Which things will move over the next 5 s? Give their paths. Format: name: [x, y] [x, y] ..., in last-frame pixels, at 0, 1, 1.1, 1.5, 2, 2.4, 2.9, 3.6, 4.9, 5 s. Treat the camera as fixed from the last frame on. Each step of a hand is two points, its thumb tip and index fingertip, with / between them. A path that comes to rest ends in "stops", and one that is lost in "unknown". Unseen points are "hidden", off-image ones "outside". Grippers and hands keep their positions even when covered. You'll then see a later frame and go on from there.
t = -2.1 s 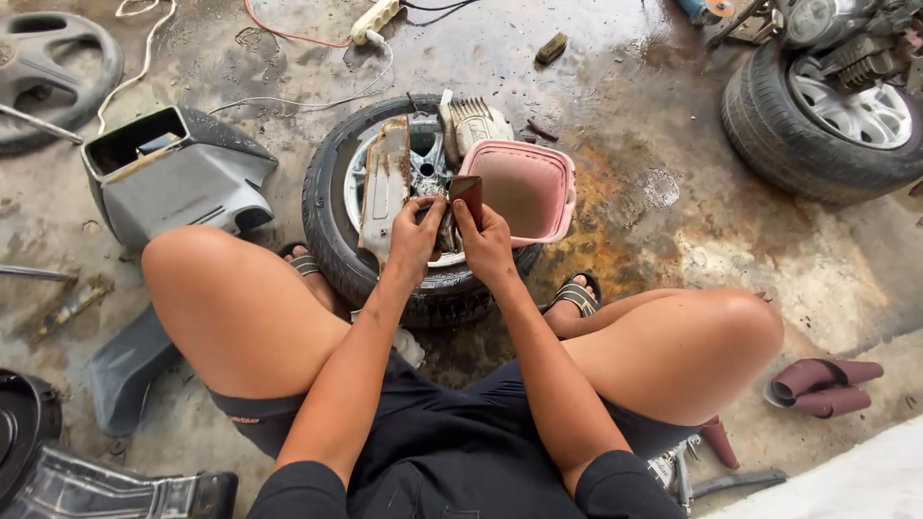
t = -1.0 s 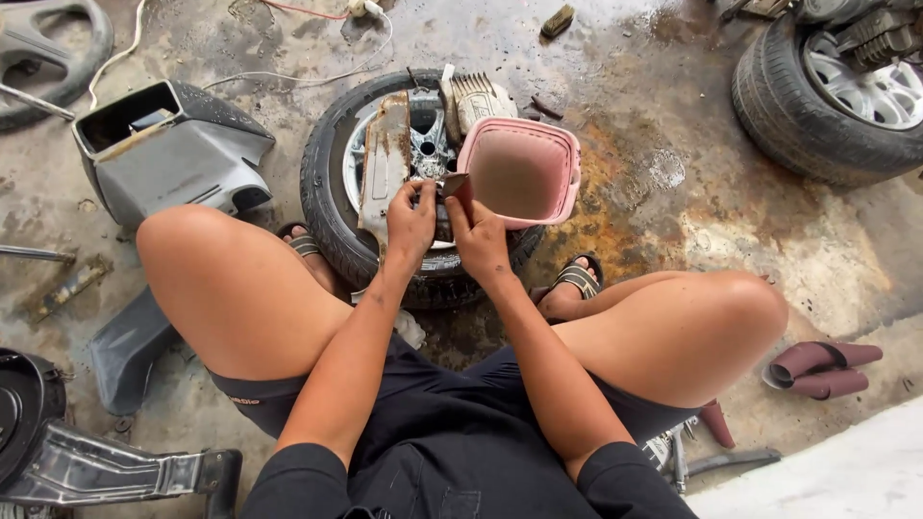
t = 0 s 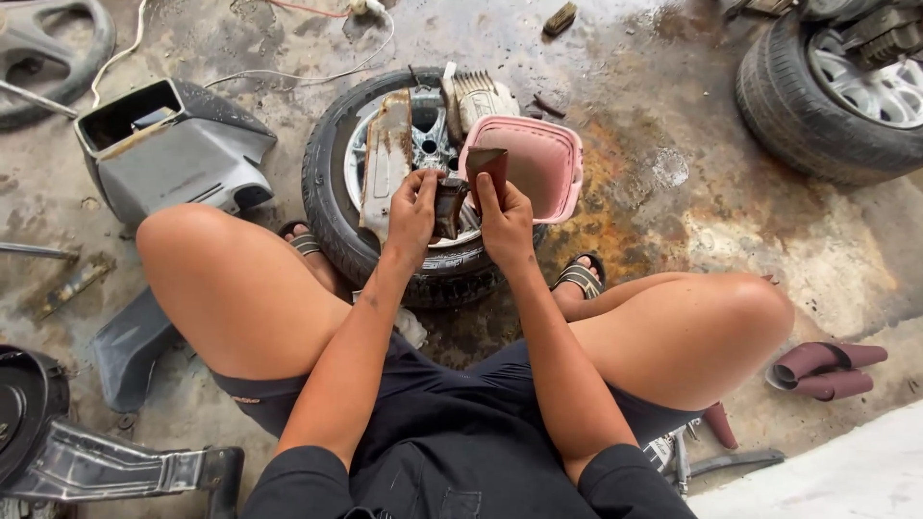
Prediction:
folded maroon sandpaper piece: [489, 172] [490, 174] [482, 177] [512, 176] [509, 169] [489, 176] [489, 175] [487, 179] [511, 168] [516, 171]
left hand: [429, 170]/[440, 177] [417, 162]/[423, 158] [425, 160]/[420, 149] [457, 180]/[439, 160] [466, 190]/[452, 180] [464, 183]/[453, 198] [476, 197]/[454, 207] [483, 214]/[457, 223] [437, 170]/[450, 166] [434, 180]/[448, 174]
right hand: [481, 169]/[478, 210] [497, 176]/[490, 214] [484, 181]/[475, 218] [512, 178]/[494, 201] [503, 172]/[494, 191] [480, 174]/[479, 195] [478, 180]/[474, 198] [476, 181]/[474, 195] [500, 165]/[487, 201] [504, 175]/[493, 209]

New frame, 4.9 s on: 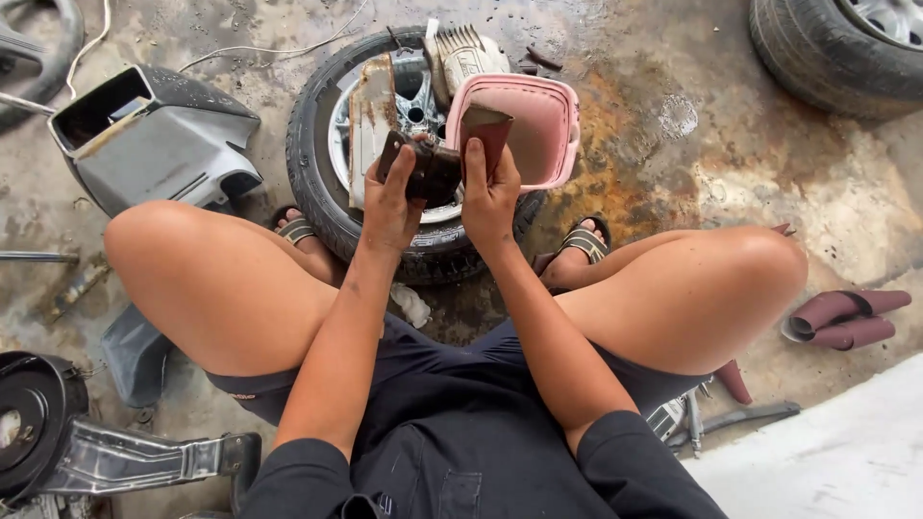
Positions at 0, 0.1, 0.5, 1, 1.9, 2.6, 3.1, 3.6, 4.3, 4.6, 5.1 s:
dark rusty metal bracket: [423, 169] [425, 175] [435, 183] [447, 189] [431, 181] [436, 192] [433, 197] [427, 182] [423, 181] [416, 179] [428, 183]
folded maroon sandpaper piece: [486, 137] [490, 140] [509, 143] [499, 137] [455, 163] [462, 163] [459, 164] [452, 161] [448, 169] [446, 173] [455, 162]
left hand: [410, 145]/[425, 139] [408, 156]/[424, 147] [423, 180]/[439, 164] [453, 172]/[448, 166] [430, 156]/[423, 180] [432, 160]/[423, 191] [426, 166]/[430, 193] [416, 147]/[421, 169] [412, 148]/[415, 168] [404, 143]/[408, 167] [418, 148]/[420, 170]
right hand: [473, 135]/[463, 175] [478, 146]/[469, 183] [505, 161]/[482, 174] [483, 136]/[477, 164] [448, 161]/[457, 183] [449, 163]/[458, 175] [444, 162]/[463, 165] [433, 161]/[458, 143] [433, 175]/[460, 152] [427, 173]/[461, 151] [437, 161]/[471, 141]

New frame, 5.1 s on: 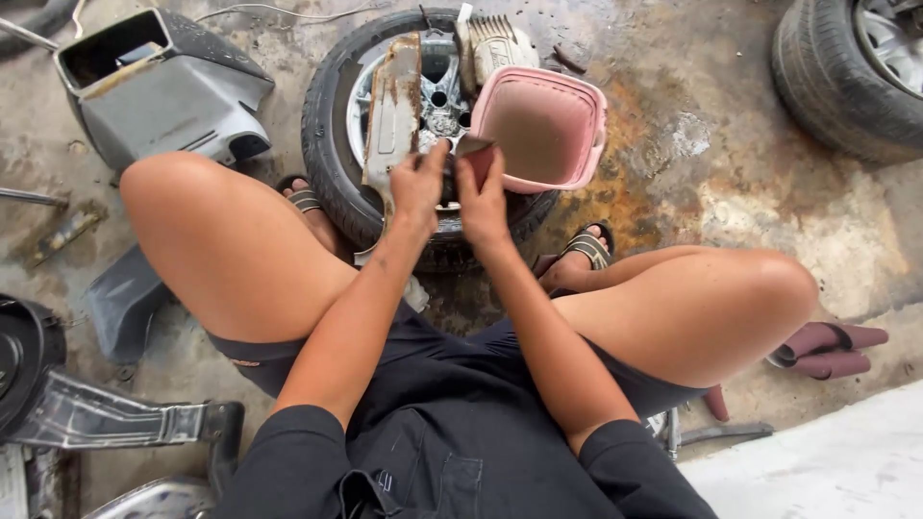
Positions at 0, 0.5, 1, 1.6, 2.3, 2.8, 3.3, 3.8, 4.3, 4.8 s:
dark rusty metal bracket: [446, 176] [452, 172] [450, 182] [449, 183] [444, 186] [436, 177] [432, 171] [411, 164] [407, 158] [439, 201]
folded maroon sandpaper piece: [475, 159] [485, 139] [481, 153] [487, 156] [476, 160] [465, 165] [461, 163] [441, 165] [447, 137] [456, 180]
left hand: [440, 140]/[438, 162] [432, 128]/[435, 153] [449, 140]/[449, 162] [444, 146]/[442, 171] [441, 152]/[438, 176] [434, 141]/[432, 164] [455, 156]/[427, 153] [438, 155]/[406, 155] [425, 146]/[409, 150] [444, 166]/[426, 179]
right hand: [458, 155]/[492, 140] [485, 143]/[485, 148] [460, 152]/[478, 147] [459, 151]/[502, 141] [452, 157]/[491, 146] [442, 165]/[478, 154] [497, 110]/[478, 120] [500, 98]/[485, 122] [427, 161]/[420, 145] [424, 253]/[451, 179]

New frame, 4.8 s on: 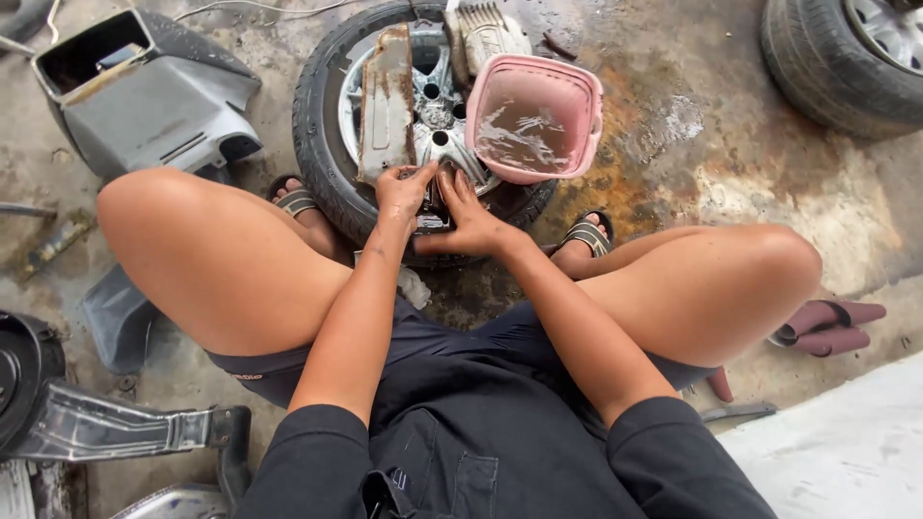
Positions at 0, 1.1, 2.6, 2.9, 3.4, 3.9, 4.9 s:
dark rusty metal bracket: [431, 195] [423, 169] [412, 155] [413, 155] [426, 157] [418, 163] [422, 156]
folded maroon sandpaper piece: [447, 173] [446, 129] [435, 142] [437, 144] [449, 129] stops
left hand: [434, 160]/[417, 173] [436, 136]/[416, 147] [416, 116]/[400, 132] [413, 120]/[399, 135] [432, 125]/[415, 137] [425, 136]/[408, 146] [412, 109]/[405, 134]
right hand: [418, 248]/[442, 172] [428, 222]/[442, 132] [420, 229]/[428, 144] [421, 235]/[427, 146] [428, 220]/[441, 131] [425, 224]/[433, 142] [447, 152]/[434, 127]

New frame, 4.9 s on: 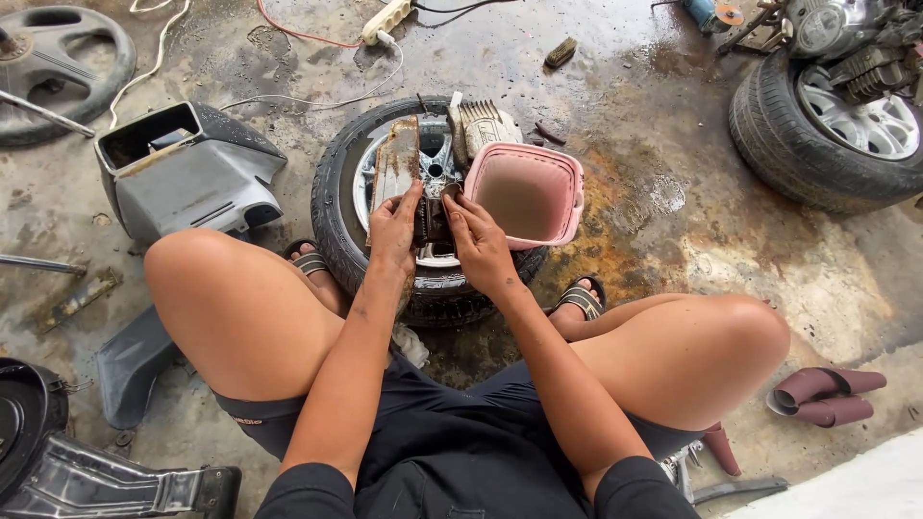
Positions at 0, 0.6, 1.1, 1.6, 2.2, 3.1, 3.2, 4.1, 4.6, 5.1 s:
dark rusty metal bracket: [430, 219] [435, 224] [435, 224] [439, 223] [437, 227] [448, 232] [440, 227] [435, 225] [446, 231] [440, 226]
folded maroon sandpaper piece: [453, 198] [461, 207] [469, 212] [472, 212] [470, 223] [477, 221] [467, 233] [464, 225] [471, 214] [460, 224]
left hand: [422, 179]/[415, 200] [432, 182]/[423, 200] [434, 184]/[424, 200] [437, 186]/[427, 201] [442, 190]/[429, 205] [453, 200]/[440, 214] [442, 193]/[431, 211] [434, 187]/[423, 205] [450, 196]/[436, 211] [439, 187]/[431, 207]
right hand: [453, 216]/[441, 194] [449, 218]/[452, 203] [450, 221]/[491, 193] [459, 215]/[474, 202] [445, 223]/[458, 233] [457, 212]/[459, 210] [444, 224]/[446, 222] [440, 223]/[449, 218] [450, 209]/[453, 201] [446, 221]/[447, 212]

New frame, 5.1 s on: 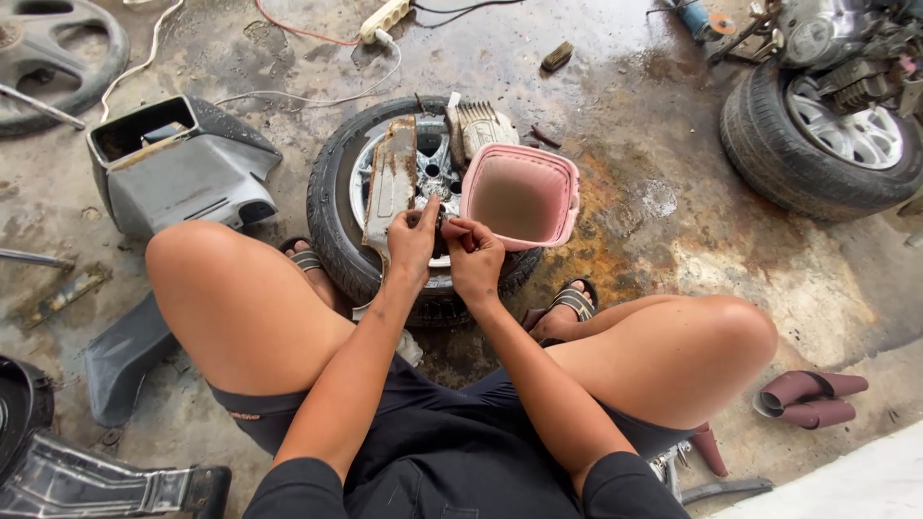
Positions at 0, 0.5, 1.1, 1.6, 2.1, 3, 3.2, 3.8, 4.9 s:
left hand: [438, 196]/[429, 215] [434, 196]/[428, 216] [429, 197]/[424, 217] [440, 199]/[431, 216] [451, 210]/[442, 226] [438, 212]/[433, 229] [431, 212]/[425, 227] [428, 211]/[422, 227] [424, 208]/[418, 221]
right hand: [444, 229]/[446, 220] [441, 231]/[440, 236] [439, 233]/[441, 227] [447, 230]/[449, 221] [457, 217]/[459, 216] [447, 228]/[449, 237] [435, 231]/[440, 238] [434, 219]/[444, 245] [439, 227]/[441, 250]

